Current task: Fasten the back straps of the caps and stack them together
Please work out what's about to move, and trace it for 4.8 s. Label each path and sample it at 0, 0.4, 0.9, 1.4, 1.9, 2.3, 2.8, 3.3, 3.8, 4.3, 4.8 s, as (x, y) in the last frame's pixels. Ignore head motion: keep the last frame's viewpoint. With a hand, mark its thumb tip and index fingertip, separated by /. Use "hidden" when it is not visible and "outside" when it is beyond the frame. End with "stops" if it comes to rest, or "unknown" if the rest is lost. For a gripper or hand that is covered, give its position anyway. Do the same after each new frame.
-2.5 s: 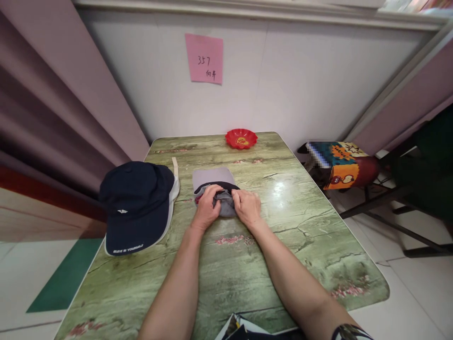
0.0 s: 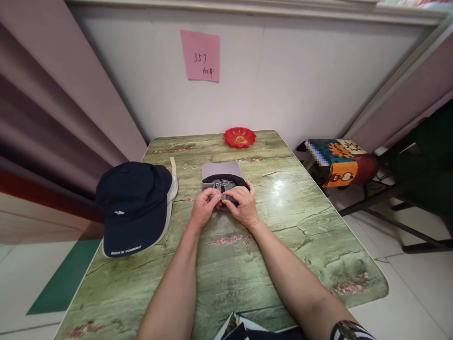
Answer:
left hand: (223, 195)/(219, 200) (217, 195)/(213, 194) (218, 199)/(219, 201) (222, 201)/(221, 201) (222, 200)/(221, 200) (208, 192)/(214, 190) (208, 198)/(215, 196) (201, 195)/(204, 197) (208, 195)/(208, 195) (216, 200)/(214, 200) (212, 197)/(212, 200)
right hand: (223, 200)/(223, 195) (225, 198)/(227, 194) (233, 192)/(233, 197) (230, 194)/(232, 200) (231, 193)/(233, 199) (235, 191)/(236, 198) (237, 192)/(233, 196) (238, 192)/(240, 194) (244, 185)/(243, 191) (241, 186)/(245, 196) (242, 184)/(250, 197)

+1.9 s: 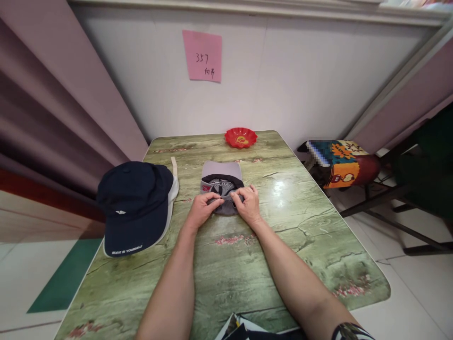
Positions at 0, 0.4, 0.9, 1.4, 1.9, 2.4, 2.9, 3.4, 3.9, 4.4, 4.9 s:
gray baseball cap: (222, 187) (223, 186) (223, 186) (222, 189) (225, 191) (224, 192) (225, 192) (228, 192) (227, 188) (230, 204) (244, 221)
left hand: (224, 201)/(222, 200) (209, 193)/(215, 190) (209, 198)/(217, 196) (203, 195)/(205, 198) (209, 195)/(209, 195) (217, 200)/(215, 200) (213, 197)/(213, 201) (215, 193)/(219, 194) (229, 207)/(227, 211) (217, 227)/(219, 205) (226, 244)/(223, 178)
right hand: (232, 193)/(234, 200) (236, 191)/(237, 198) (238, 193)/(234, 196) (239, 192)/(241, 194) (246, 185)/(244, 191) (242, 186)/(246, 196) (244, 184)/(251, 198) (236, 194)/(238, 196) (236, 202)/(237, 207) (252, 199)/(254, 207) (253, 159)/(249, 164)

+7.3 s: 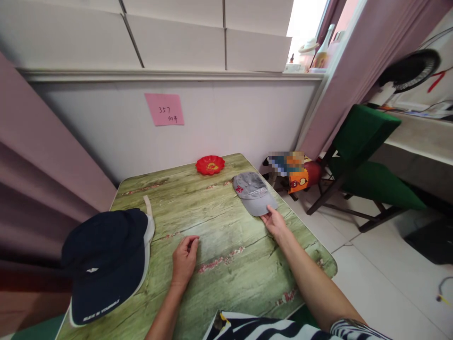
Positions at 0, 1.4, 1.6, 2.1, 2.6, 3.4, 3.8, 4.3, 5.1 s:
navy baseball cap: (107, 262) (107, 262) (107, 262) (107, 262) (106, 264) (94, 266) (105, 234) (189, 211) (210, 238)
left hand: (197, 240)/(199, 240) (198, 242)/(200, 241) (197, 242)/(199, 242) (196, 245)/(200, 244) (105, 225)/(84, 226) (61, 237)/(54, 240) (87, 214)/(74, 217) (182, 235)/(180, 236) (189, 241)/(196, 230)
right hand: (266, 207)/(267, 204) (270, 206)/(270, 207) (269, 210)/(270, 212) (243, 234)/(243, 235) (231, 228)/(231, 230) (232, 228)/(232, 230) (224, 233)/(225, 234) (222, 208)/(200, 224) (201, 242)/(194, 230)

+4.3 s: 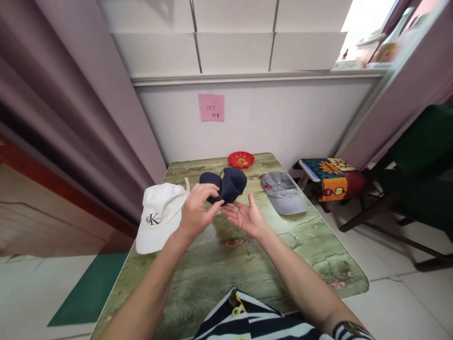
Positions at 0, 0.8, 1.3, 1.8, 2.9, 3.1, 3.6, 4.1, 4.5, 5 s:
navy baseball cap: (224, 185) (235, 215) (233, 218) (235, 218) (233, 222) (231, 221) (231, 218) (231, 223) (232, 221) (232, 219)
left hand: (219, 200)/(218, 200) (219, 212)/(226, 205) (227, 227)/(228, 216) (236, 219)/(232, 215) (226, 221)/(223, 216) (228, 223)/(225, 219) (232, 224)/(233, 222) (221, 220)/(219, 220) (225, 221)/(223, 222) (225, 221)/(224, 220)
right hand: (249, 193)/(230, 201) (229, 215)/(224, 204) (249, 216)/(247, 216) (249, 224)/(245, 217) (242, 217)/(241, 215) (231, 223)/(231, 220) (233, 221)/(235, 222) (241, 218)/(238, 218) (238, 221)/(235, 222) (236, 221)/(236, 223)

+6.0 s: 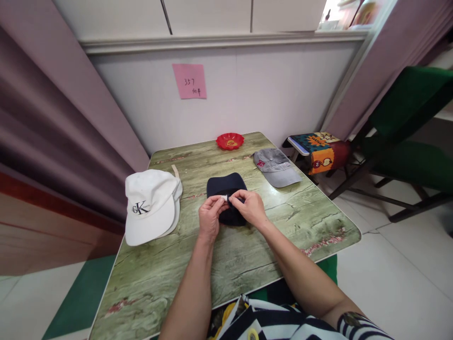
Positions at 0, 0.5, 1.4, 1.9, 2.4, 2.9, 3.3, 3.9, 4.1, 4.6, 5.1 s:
right hand: (231, 198)/(230, 201) (236, 197)/(234, 199) (244, 193)/(240, 198) (238, 200)/(234, 199) (235, 198)/(234, 201) (234, 196)/(233, 197) (238, 199)/(237, 199) (245, 188)/(239, 193) (241, 194)/(240, 199) (243, 197)/(243, 201) (231, 204)/(230, 192)

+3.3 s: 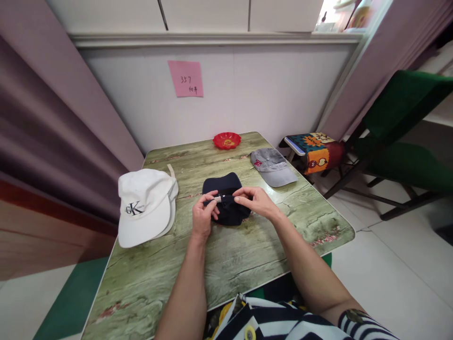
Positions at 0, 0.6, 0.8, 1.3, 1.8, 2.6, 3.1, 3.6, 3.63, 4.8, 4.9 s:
right hand: (236, 199)/(234, 199) (242, 188)/(236, 193) (238, 194)/(237, 199) (241, 197)/(240, 201) (228, 204)/(227, 192) (221, 204)/(220, 200) (240, 191)/(236, 196) (242, 194)/(244, 202) stops

